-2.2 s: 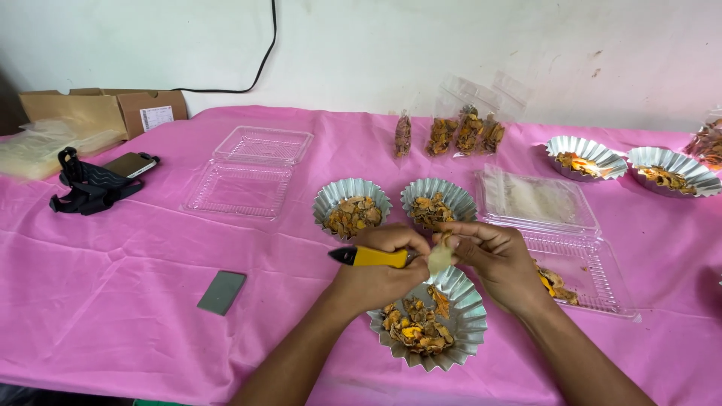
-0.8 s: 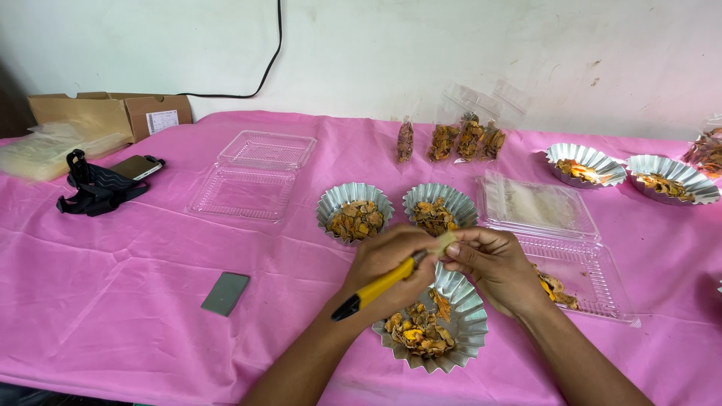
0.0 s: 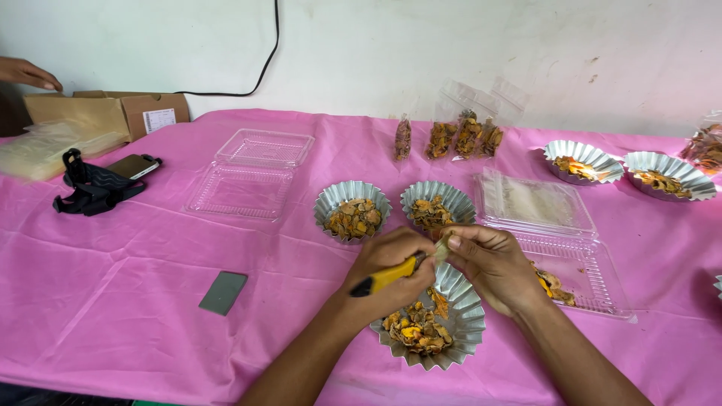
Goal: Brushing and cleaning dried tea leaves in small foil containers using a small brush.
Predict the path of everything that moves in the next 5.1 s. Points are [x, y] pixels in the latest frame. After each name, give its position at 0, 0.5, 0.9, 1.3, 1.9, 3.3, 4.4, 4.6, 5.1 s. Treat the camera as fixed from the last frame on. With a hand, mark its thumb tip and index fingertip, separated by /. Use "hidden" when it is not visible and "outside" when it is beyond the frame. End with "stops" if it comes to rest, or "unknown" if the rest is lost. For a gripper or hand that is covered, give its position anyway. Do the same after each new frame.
yellow-handled brush: [398, 271] [397, 279] [397, 282] [387, 280] [386, 280] [380, 271] [406, 275] [391, 273] [390, 279]
dried brown-orange slice: hidden hidden hidden [450, 260] [459, 256] [452, 235] [451, 233] [453, 233] hidden
left hand: [426, 254]/[436, 249] [419, 250]/[427, 246] [419, 252]/[428, 250] [422, 259]/[428, 256] [431, 265]/[436, 267] [428, 256]/[427, 256] [431, 271]/[431, 270] [430, 256]/[431, 264] [420, 248]/[421, 245]
right hand: [452, 242]/[446, 233] [479, 268]/[474, 260] [436, 290]/[443, 302] [446, 262]/[438, 254] [456, 263]/[455, 257] [451, 258]/[445, 246] [461, 251]/[451, 239] [460, 248]/[451, 241] [473, 260]/[481, 260]

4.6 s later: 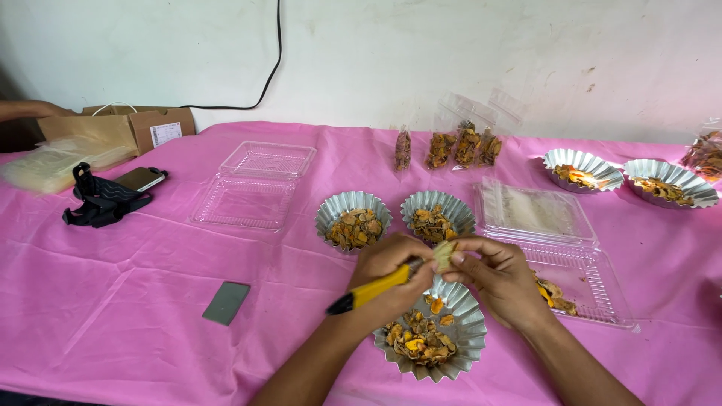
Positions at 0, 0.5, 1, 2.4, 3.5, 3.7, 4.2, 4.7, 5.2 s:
yellow-handled brush: [389, 281] [388, 287] [387, 292] [403, 288] [379, 284] [387, 285] [404, 287] [391, 290] [391, 286]
left hand: [428, 264]/[429, 271] [417, 256]/[419, 253] [414, 256]/[415, 255] [429, 275]/[431, 276] [431, 271]/[434, 260] [421, 276]/[424, 276] [425, 280]/[427, 278] [421, 275]/[426, 268] [411, 276]/[412, 278]
right hand: [458, 256]/[449, 248] [471, 267]/[479, 267] [436, 343]/[448, 344] [456, 266]/[445, 246] [459, 268]/[442, 252] [459, 266]/[441, 252] [458, 264]/[437, 258] [457, 265]/[436, 258] [498, 274]/[503, 284]

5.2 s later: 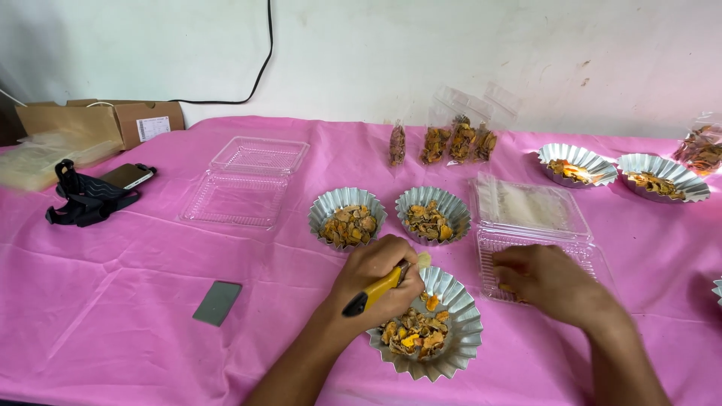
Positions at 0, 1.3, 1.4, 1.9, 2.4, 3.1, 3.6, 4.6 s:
yellow-handled brush: [386, 283] [370, 298] [372, 295] [365, 289] [376, 288] [373, 286] [369, 284] [390, 276]
dried brown-orange slice: hidden [436, 265] [441, 262] [442, 255] [440, 255] [445, 254] [441, 249] [447, 235]
left hand: [406, 272]/[407, 275] [415, 265]/[416, 266] [420, 266]/[421, 266] [417, 263]/[421, 263] [410, 267]/[417, 265] [416, 257]/[415, 258] [419, 253]/[421, 251] [427, 267]/[424, 269]
right hand: [493, 269]/[498, 279] [440, 270]/[435, 267] [444, 266]/[441, 261] [449, 258]/[442, 243] [443, 259]/[439, 243] [450, 257]/[446, 242] [450, 255]/[443, 230] [455, 256]/[449, 235]

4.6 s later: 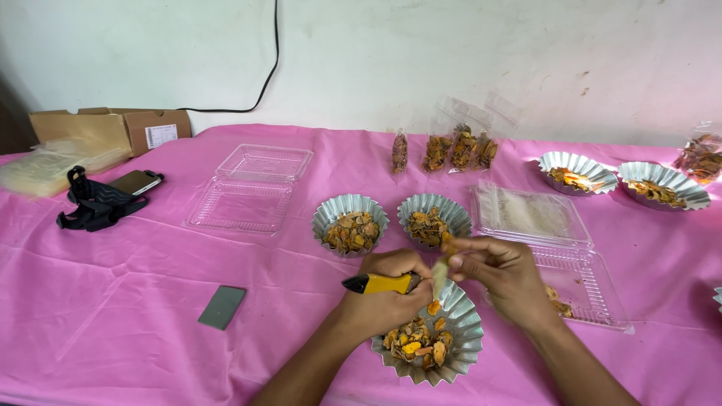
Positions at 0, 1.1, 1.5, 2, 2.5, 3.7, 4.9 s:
yellow-handled brush: [393, 284] [378, 277] [376, 287] [380, 291] [372, 290] [369, 285] [398, 289]
dried brown-orange slice: hidden hidden [438, 288] [449, 273] [448, 268] [447, 259] [446, 257]
left hand: [429, 276]/[426, 278] [409, 264]/[412, 249] [409, 286]/[412, 286] [414, 282]/[418, 281] [419, 276]/[422, 270] [410, 269]/[412, 264] [418, 283]/[416, 287]
right hand: [456, 265]/[450, 245] [440, 350]/[440, 349] [437, 300]/[429, 302] [452, 279]/[439, 269] [455, 269]/[443, 253] [456, 258]/[442, 250] [452, 270]/[443, 248]

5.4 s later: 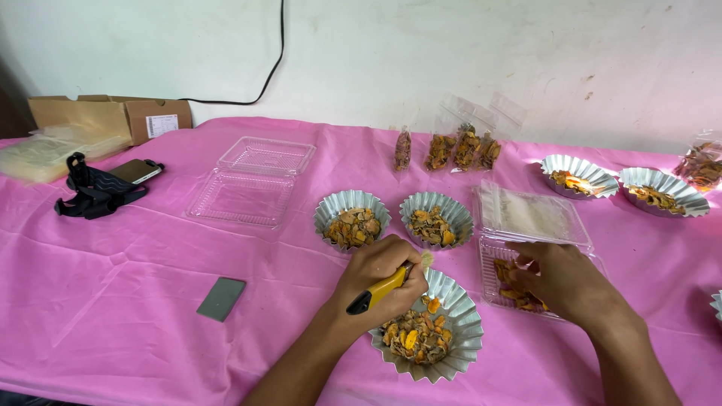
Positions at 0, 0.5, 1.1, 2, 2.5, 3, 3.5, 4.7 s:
yellow-handled brush: [388, 284] [388, 285] [371, 289] [389, 290] [389, 286] [378, 284] [385, 295] [371, 285]
dried orange slice: hidden hidden [436, 266] [450, 265] [450, 262] [442, 264] [442, 263] [450, 259]
left hand: [408, 269]/[407, 274] [407, 261]/[410, 265] [407, 257]/[409, 259] [428, 269]/[430, 264] [422, 274]/[425, 275] [416, 265]/[423, 267] [424, 266]/[427, 260] [424, 266]/[424, 265]
right hand: [511, 275]/[505, 246] [437, 313]/[425, 310] [441, 278]/[431, 270] [455, 264]/[447, 258] [451, 270]/[445, 252] [449, 271]/[444, 252] [449, 269]/[442, 257] [457, 265]/[451, 248]

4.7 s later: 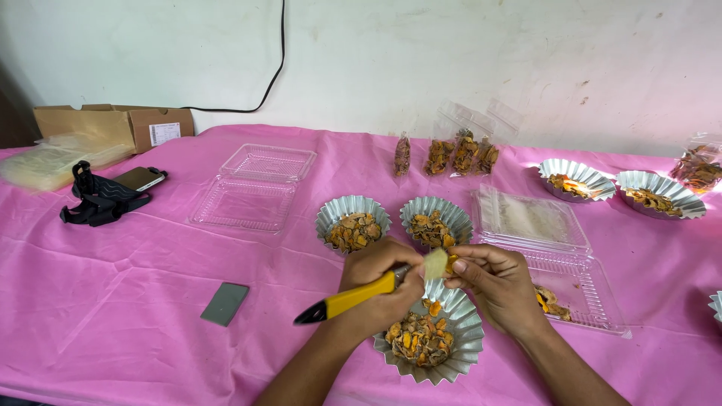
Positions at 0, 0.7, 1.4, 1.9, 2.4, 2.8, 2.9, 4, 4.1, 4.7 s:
yellow-handled brush: [372, 289] [399, 291] [391, 281] [381, 293] [375, 286] [377, 280] [385, 286] [377, 281] [379, 282] [369, 277]
dried bright orange slice: [434, 308] [434, 308] hidden hidden [444, 265] [445, 261] [442, 257] [442, 267] [448, 266] [446, 259]
left hand: [424, 269]/[424, 268] [428, 273]/[427, 270] [410, 270]/[420, 256] [407, 279]/[417, 268] [415, 278]/[424, 270] [414, 269]/[426, 261] [409, 282]/[419, 277] [418, 268]/[421, 259] stops
right hand: [457, 268]/[451, 252] [504, 265]/[516, 238] [451, 307]/[445, 311] [435, 305]/[440, 308] [447, 278]/[438, 257] [445, 272]/[437, 250] [444, 271]/[436, 249] [445, 273]/[439, 260] [446, 275]/[442, 261] [445, 270]/[442, 253]

